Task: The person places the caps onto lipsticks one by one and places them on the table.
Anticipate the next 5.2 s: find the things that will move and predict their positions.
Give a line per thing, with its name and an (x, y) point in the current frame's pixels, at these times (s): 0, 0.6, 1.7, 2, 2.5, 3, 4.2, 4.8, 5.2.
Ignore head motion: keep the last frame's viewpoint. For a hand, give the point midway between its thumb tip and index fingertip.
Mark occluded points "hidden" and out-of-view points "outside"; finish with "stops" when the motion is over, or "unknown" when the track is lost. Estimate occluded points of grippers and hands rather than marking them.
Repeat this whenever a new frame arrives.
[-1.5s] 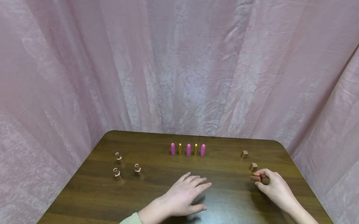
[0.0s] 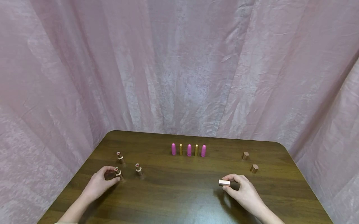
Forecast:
rose-gold lipstick cap: (224, 183) (224, 184) (227, 183) (227, 183) (223, 181) (216, 180) (204, 180) (203, 181) (202, 182)
rose-gold lipstick tube: (118, 174) (118, 173) (152, 170) (155, 171) (168, 173) (185, 175) (193, 179) stops
left hand: (117, 173) (119, 175) (147, 171) (152, 171) (165, 174) (182, 175) (191, 178) stops
right hand: (220, 183) (221, 184) (223, 183) (224, 183) (219, 181) (213, 180) (201, 181) stops

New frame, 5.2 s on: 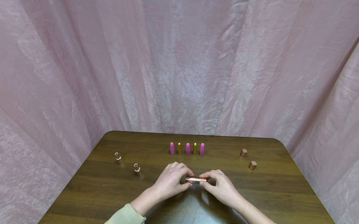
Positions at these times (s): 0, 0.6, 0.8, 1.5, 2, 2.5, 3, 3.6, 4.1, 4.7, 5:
rose-gold lipstick cap: (201, 180) (198, 181) (190, 176) (164, 144) stops
rose-gold lipstick tube: (191, 180) (191, 182) (182, 176) (164, 149) stops
left hand: (190, 179) (190, 183) (183, 176) (161, 149) (160, 150) (163, 150) (159, 136) (188, 165) (200, 194) (199, 196) (195, 193)
right hand: (197, 180) (195, 180) (199, 178) (215, 179) (217, 182) (217, 183) (235, 170) (251, 163) (248, 164) stops

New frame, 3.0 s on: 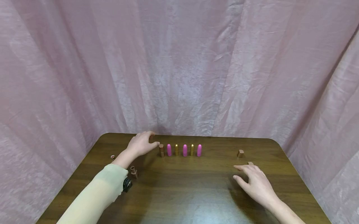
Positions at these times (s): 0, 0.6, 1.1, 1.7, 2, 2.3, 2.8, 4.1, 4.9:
rose-gold lipstick cap: (250, 164) (250, 164) (249, 165) (249, 165) (247, 166) (243, 167) (236, 170) (225, 178) (223, 177)
rose-gold lipstick tube: (134, 172) (134, 172) (134, 172) (134, 172) (134, 172) (134, 172) (134, 172) (134, 172) (147, 169)
left hand: (156, 138) (185, 166) (198, 195) (197, 198) (192, 194) (185, 190) (157, 178) (133, 172) (146, 172)
right hand: (232, 171) (247, 163) (245, 165) (246, 167) (244, 167) (240, 167) (232, 169) (222, 178) (221, 177)

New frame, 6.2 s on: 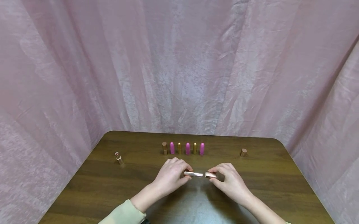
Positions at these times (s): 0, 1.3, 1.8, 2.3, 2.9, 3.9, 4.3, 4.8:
rose-gold lipstick cap: (211, 175) (203, 176) (202, 177) (197, 178) (193, 176) (156, 146) stops
rose-gold lipstick tube: (192, 174) (193, 176) (193, 179) (193, 180) (190, 180) (157, 152) stops
left hand: (189, 174) (193, 176) (194, 179) (191, 182) (189, 181) (155, 150) (155, 150) (152, 158)
right hand: (207, 176) (200, 177) (198, 178) (192, 178) (191, 175) (212, 179) (213, 179) (226, 172)

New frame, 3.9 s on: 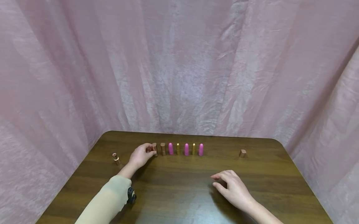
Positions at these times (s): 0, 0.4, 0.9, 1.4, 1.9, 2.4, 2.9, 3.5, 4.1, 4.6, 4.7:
rose-gold lipstick cap: (242, 153) (242, 153) (242, 153) (242, 153) (243, 153) (241, 154) (233, 160) (235, 167) stops
left hand: (153, 150) (153, 151) (150, 159) (176, 180) (182, 191) (179, 190) (174, 185) (150, 172) (113, 157) (116, 160) (116, 160)
right hand: (211, 180) (212, 181) (225, 174) (244, 157) (241, 153) (237, 153) (232, 159) (234, 166) stops

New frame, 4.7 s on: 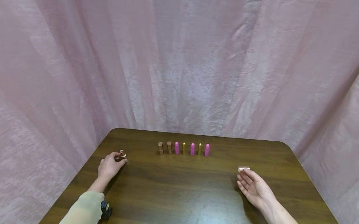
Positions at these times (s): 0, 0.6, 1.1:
rose-gold lipstick tube: (123, 156) (123, 156) (136, 158)
left hand: (123, 157) (123, 158) (135, 161)

